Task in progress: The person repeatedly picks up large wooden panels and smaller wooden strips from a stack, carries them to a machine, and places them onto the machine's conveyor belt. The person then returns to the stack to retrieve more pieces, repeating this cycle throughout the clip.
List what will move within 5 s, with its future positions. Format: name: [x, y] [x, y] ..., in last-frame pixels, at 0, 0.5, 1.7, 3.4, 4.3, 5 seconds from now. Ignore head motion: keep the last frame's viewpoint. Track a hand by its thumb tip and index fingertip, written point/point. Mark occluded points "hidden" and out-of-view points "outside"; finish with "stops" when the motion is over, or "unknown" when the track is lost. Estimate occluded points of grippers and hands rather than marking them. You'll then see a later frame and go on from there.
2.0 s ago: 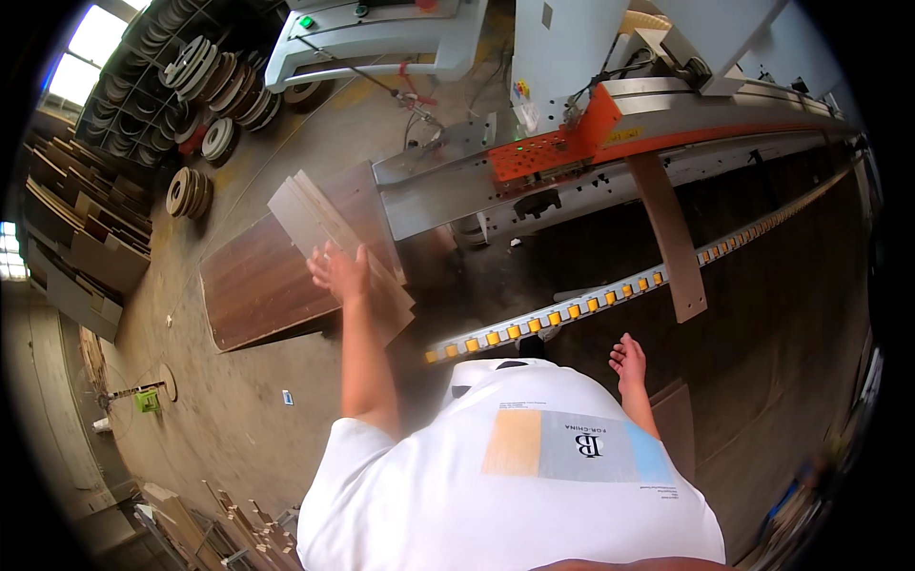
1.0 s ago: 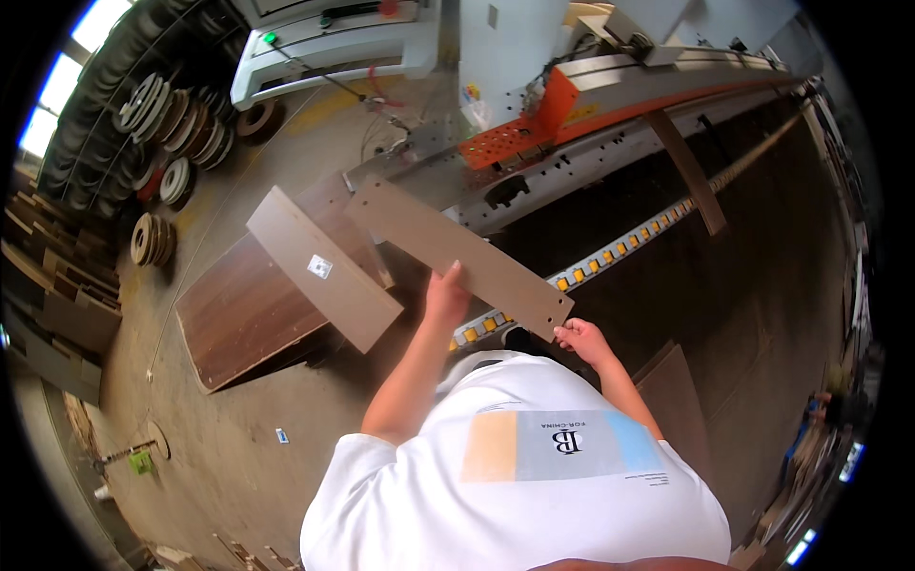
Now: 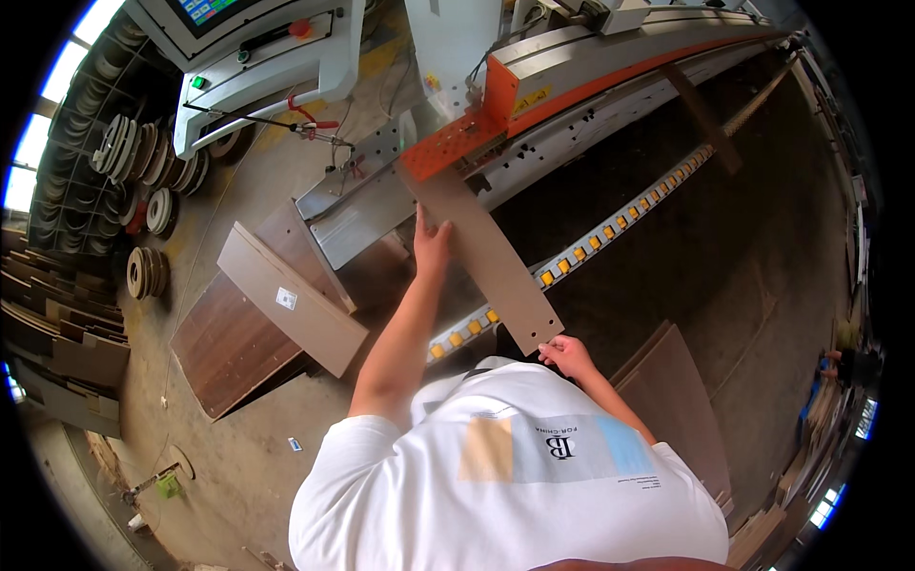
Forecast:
narrow brown wooden panel: [489, 260] [535, 228] [738, 55] stops
wider oblong wooden panel with label: [290, 298] [290, 298] [302, 293] [495, 245] [678, 72] [678, 72]
left hand: [449, 223]/[420, 204] [497, 194]/[468, 174] [346, 346]/[342, 346] [469, 250]/[441, 224] [541, 234]/[538, 218] [536, 286]/[554, 269]
right hand: [541, 347]/[544, 353] [585, 313]/[586, 321] [460, 315]/[455, 300] [539, 328]/[538, 328] [603, 294]/[598, 292] [475, 457]/[473, 451]

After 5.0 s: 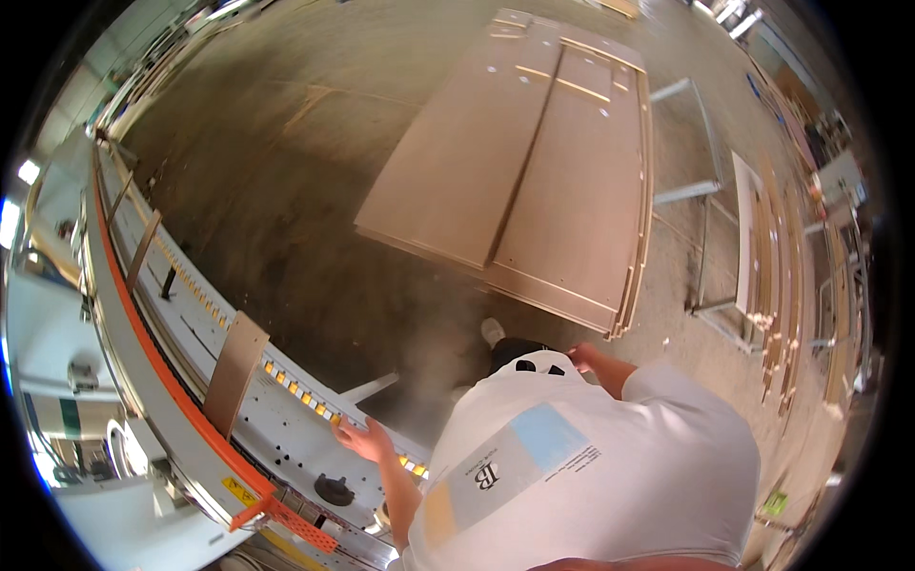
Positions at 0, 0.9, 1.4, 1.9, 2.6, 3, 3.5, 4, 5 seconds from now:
left hand: [366, 421]/[344, 415] [478, 375]/[474, 369] [457, 363]/[453, 361] [375, 334]/[376, 335] [282, 299]/[286, 304] [257, 248]/[261, 252] [262, 156]/[265, 159] [322, 84]/[324, 87] [412, 24]/[413, 27]
right hand: [565, 354]/[561, 358] [577, 329]/[577, 333] [562, 323]/[563, 330] [500, 278]/[502, 286] [373, 229]/[378, 234] [310, 149]/[313, 155] [378, 146]/[377, 147] [389, 101]/[389, 107] [413, 75]/[414, 77]

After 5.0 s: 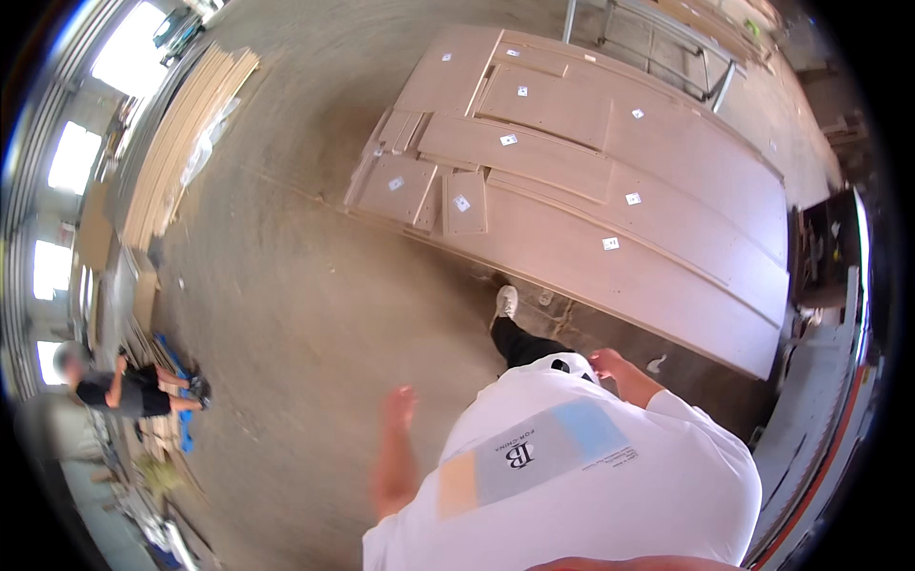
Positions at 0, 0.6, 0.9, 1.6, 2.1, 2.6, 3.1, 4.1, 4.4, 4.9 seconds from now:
large rectangular wooden panel: [450, 69] [450, 69] [450, 69] [447, 81] [444, 75] [455, 91] [480, 95] [697, 248] [686, 214] [686, 214]
left hand: [408, 391]/[410, 389] [417, 260]/[418, 264] [414, 173]/[417, 178] [403, 107]/[395, 113] [396, 94]/[395, 104] [418, 149]/[421, 159] [424, 149]/[423, 150] [616, 218]/[619, 226] [502, 222]/[501, 227] [421, 153]/[410, 146]
right hand: [583, 373]/[582, 372] [529, 254]/[526, 259] [541, 336]/[538, 341] [493, 331]/[490, 339] [491, 299]/[487, 307] [493, 164]/[491, 173] [507, 137]/[502, 142] [659, 288]/[654, 284] [619, 245]/[616, 248] [568, 213]/[588, 212]

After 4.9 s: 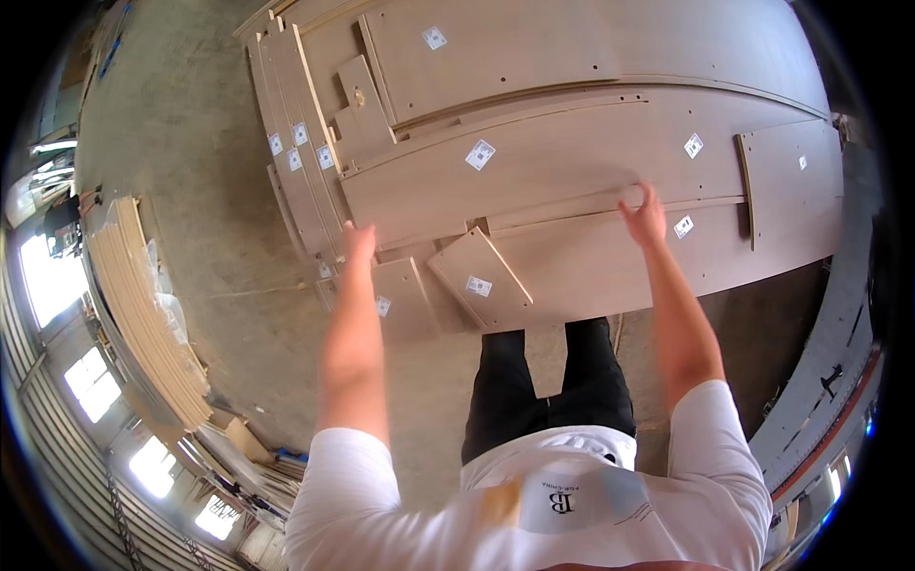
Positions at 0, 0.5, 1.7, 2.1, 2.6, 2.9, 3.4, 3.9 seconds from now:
long wooden panel with label: [493, 174] [524, 182] [775, 198] [800, 208] stops
small wooden panel with label: [480, 278] [480, 278] [480, 278] [480, 278] [472, 270] [459, 300] [390, 306] [390, 318]
medium wooden panel with label: [393, 303] [393, 303] [393, 303] [393, 303] [393, 303] [393, 303] [366, 308] [370, 324]
left hand: [372, 222]/[352, 217] [364, 223]/[364, 221] [739, 271]/[729, 252] [532, 314]/[529, 304] [484, 295]/[455, 288] [465, 321]/[440, 306] [356, 316]/[333, 321] [381, 335]/[373, 335]
right hand: [622, 200]/[645, 182] [655, 194]/[686, 185] [741, 269]/[730, 257] [618, 300]/[616, 299] [505, 285]/[517, 263] [498, 309]/[509, 288] [422, 317]/[438, 283] [418, 313]/[440, 281]

